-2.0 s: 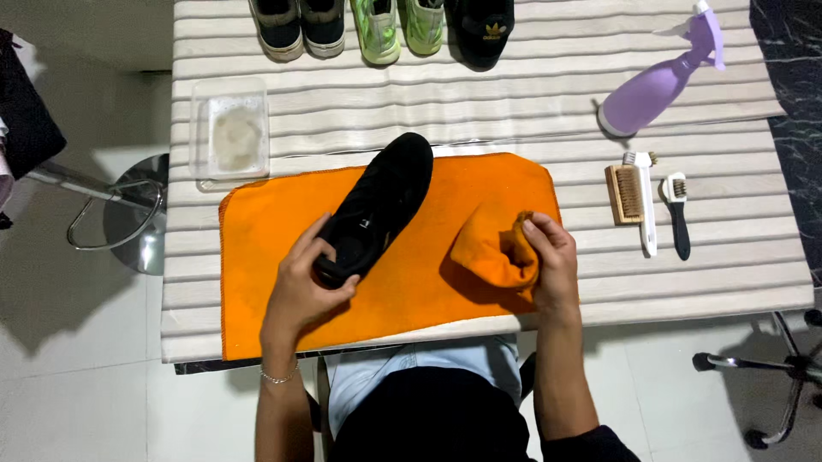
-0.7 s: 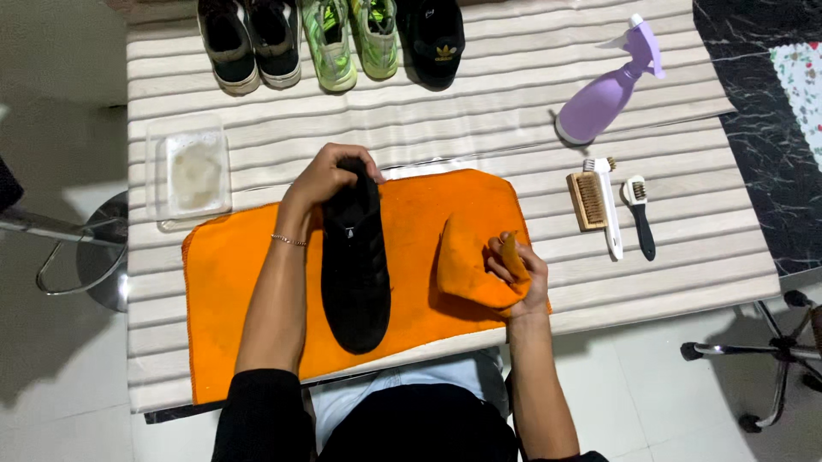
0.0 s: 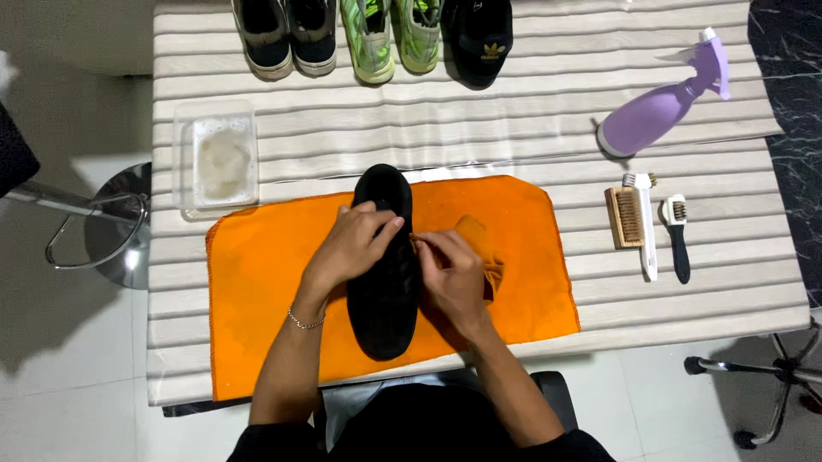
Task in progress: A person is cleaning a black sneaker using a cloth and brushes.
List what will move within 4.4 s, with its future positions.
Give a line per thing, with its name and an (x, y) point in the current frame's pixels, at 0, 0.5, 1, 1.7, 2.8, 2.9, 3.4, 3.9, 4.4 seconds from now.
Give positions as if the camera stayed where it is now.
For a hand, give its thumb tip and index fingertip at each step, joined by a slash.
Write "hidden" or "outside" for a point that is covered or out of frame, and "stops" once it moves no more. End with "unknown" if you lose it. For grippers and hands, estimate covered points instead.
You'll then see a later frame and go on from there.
black sneaker with side stripes: (384, 263) (380, 263) (381, 262) (377, 265) (376, 264) (376, 264) (375, 264) (371, 266) (367, 264)
left hand: (399, 219)/(392, 243) (392, 217)/(376, 250) (392, 218)/(373, 251) (385, 220)/(370, 251) (375, 219)/(365, 247) (375, 218)/(367, 247) (382, 218)/(367, 247) (375, 220)/(364, 242) (358, 218)/(354, 238)
right hand: (420, 242)/(413, 235) (406, 243)/(398, 237) (404, 251)/(399, 243) (398, 259)/(389, 253) (406, 240)/(402, 236) (410, 231)/(403, 226) (400, 261)/(389, 263) (404, 263)/(395, 259) (392, 256)/(388, 249)

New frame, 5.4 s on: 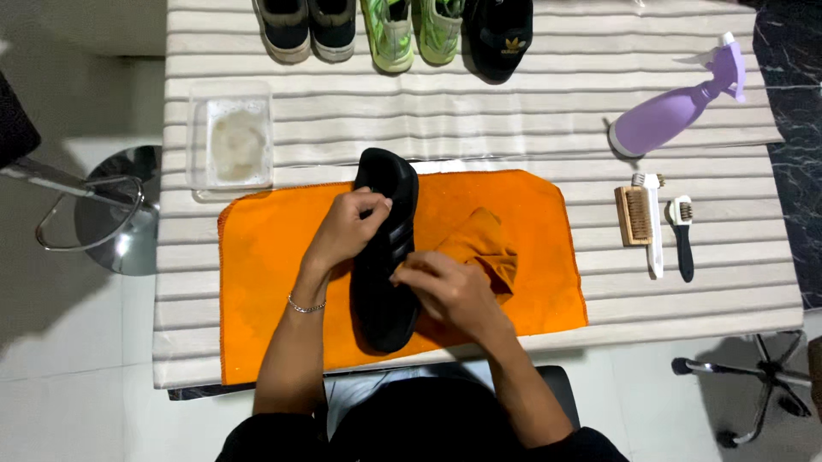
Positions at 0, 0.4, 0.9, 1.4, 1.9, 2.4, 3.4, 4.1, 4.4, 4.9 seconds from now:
black sneaker with side stripes: (385, 250) (386, 251) (396, 253) (400, 258) (401, 256) stops
small orange cleaning cloth: (480, 253) (483, 251) (484, 249) (482, 266) (481, 274) (477, 284) stops
left hand: (386, 206)/(378, 227) (388, 204)/(379, 229) (410, 208)/(407, 224) (423, 211)/(416, 228) (424, 212)/(416, 224) stops
right hand: (410, 276)/(394, 277) (420, 268)/(406, 269) (415, 273)/(409, 272) (414, 313)/(405, 312) (396, 322)/(386, 322) (403, 346)/(392, 344) (394, 353)/(379, 348) (424, 358)/(412, 355) (431, 329)/(424, 328) (432, 340)/(425, 326)

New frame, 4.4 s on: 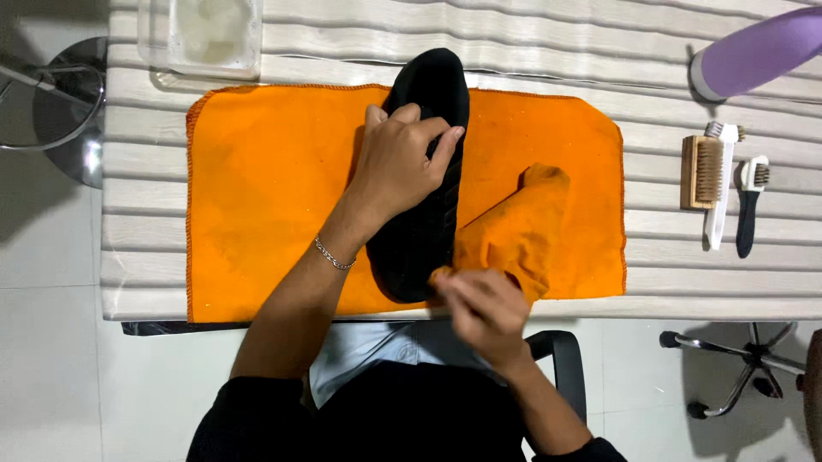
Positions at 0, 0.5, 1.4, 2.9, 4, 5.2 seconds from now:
black sneaker with side stripes: (419, 180) (418, 181) (418, 179) (395, 183) (402, 159) (395, 165)
small orange cleaning cloth: (514, 236) (513, 237) (511, 243) (500, 189) (508, 185) (488, 214)
left hand: (459, 130)/(447, 147) (460, 130)/(448, 148) (459, 134)/(450, 140) (383, 113)/(369, 135) (382, 96)/(360, 124) (378, 98)/(367, 121)
right hand: (444, 281)/(438, 279) (444, 294)/(439, 277) (404, 303)/(387, 290) (486, 104)/(472, 79) (424, 247)/(412, 232) (458, 155)/(435, 148)

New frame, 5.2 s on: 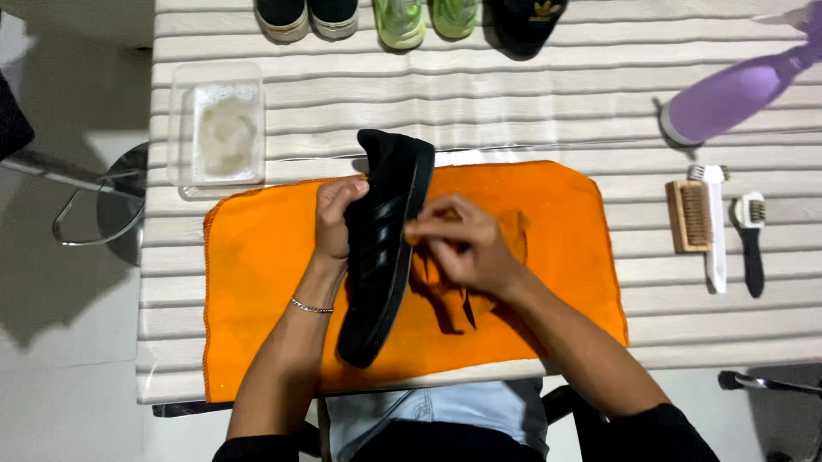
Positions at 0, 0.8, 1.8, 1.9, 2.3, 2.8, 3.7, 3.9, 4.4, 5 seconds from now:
small orange cleaning cloth: (462, 285) (467, 272) (462, 268) (459, 265) (461, 247) (464, 242) (459, 262) stops
left hand: (362, 186)/(355, 206) (365, 192)/(356, 215) (363, 190)/(355, 210) (365, 189)/(358, 211) (365, 190)/(356, 213) (366, 189)/(354, 213) (367, 190)/(361, 212) (368, 191)/(359, 213) (366, 188)/(360, 211) (368, 191)/(373, 212)
right hand: (430, 233)/(407, 231) (430, 213)/(412, 201) (427, 211)/(405, 198) (428, 206)/(404, 201) (444, 168)/(420, 159) (450, 149)/(426, 139) (433, 203)/(420, 191) (430, 213)/(415, 202) (431, 180)/(421, 174) (401, 177)/(386, 174)

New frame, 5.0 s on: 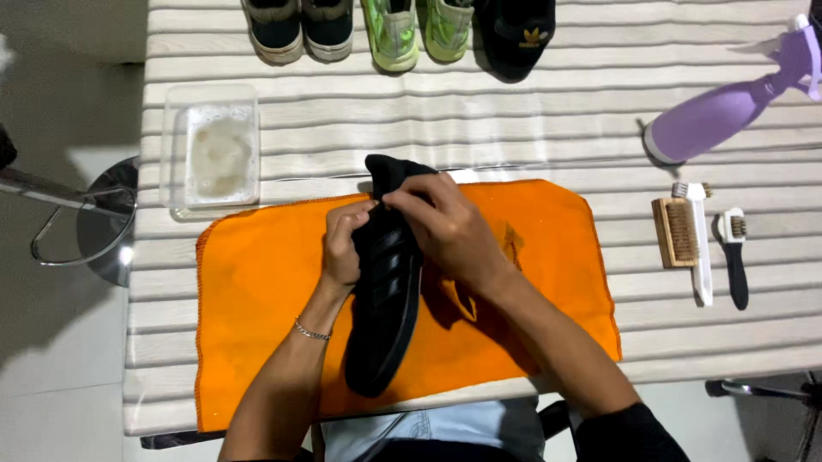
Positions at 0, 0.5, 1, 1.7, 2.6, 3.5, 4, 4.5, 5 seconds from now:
small orange cleaning cloth: (462, 289) (459, 291) (468, 299) (468, 254) (456, 283) (462, 278) (482, 273) (474, 261) (466, 282)
left hand: (367, 214)/(372, 235) (385, 210)/(368, 240) (369, 210)/(353, 237) (372, 209)/(357, 236) stops
right hand: (403, 203)/(388, 201) (432, 225)/(421, 226) (419, 272)/(405, 274) (406, 328)/(396, 336) (436, 217)/(425, 204) (441, 194)/(433, 184) (418, 276)/(406, 272) (415, 328)/(394, 328) (384, 401)/(377, 395)

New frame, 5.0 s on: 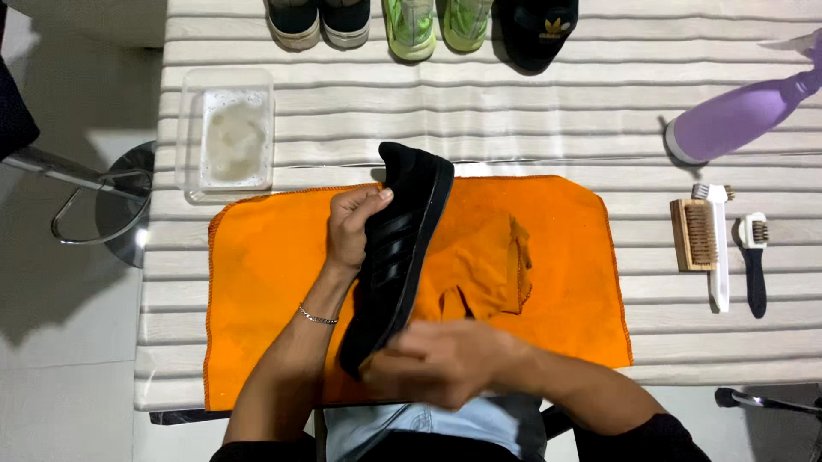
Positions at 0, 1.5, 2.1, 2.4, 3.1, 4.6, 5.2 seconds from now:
small orange cleaning cloth: (473, 272) (465, 269) (467, 276) (467, 280) (463, 279) (465, 276) (462, 288)
right hand: (386, 387)/(379, 380) (453, 197)/(430, 179) (427, 203)/(411, 198) (428, 212)/(408, 210) (452, 215)/(427, 200) (448, 216)/(427, 203) (441, 232)/(425, 225)

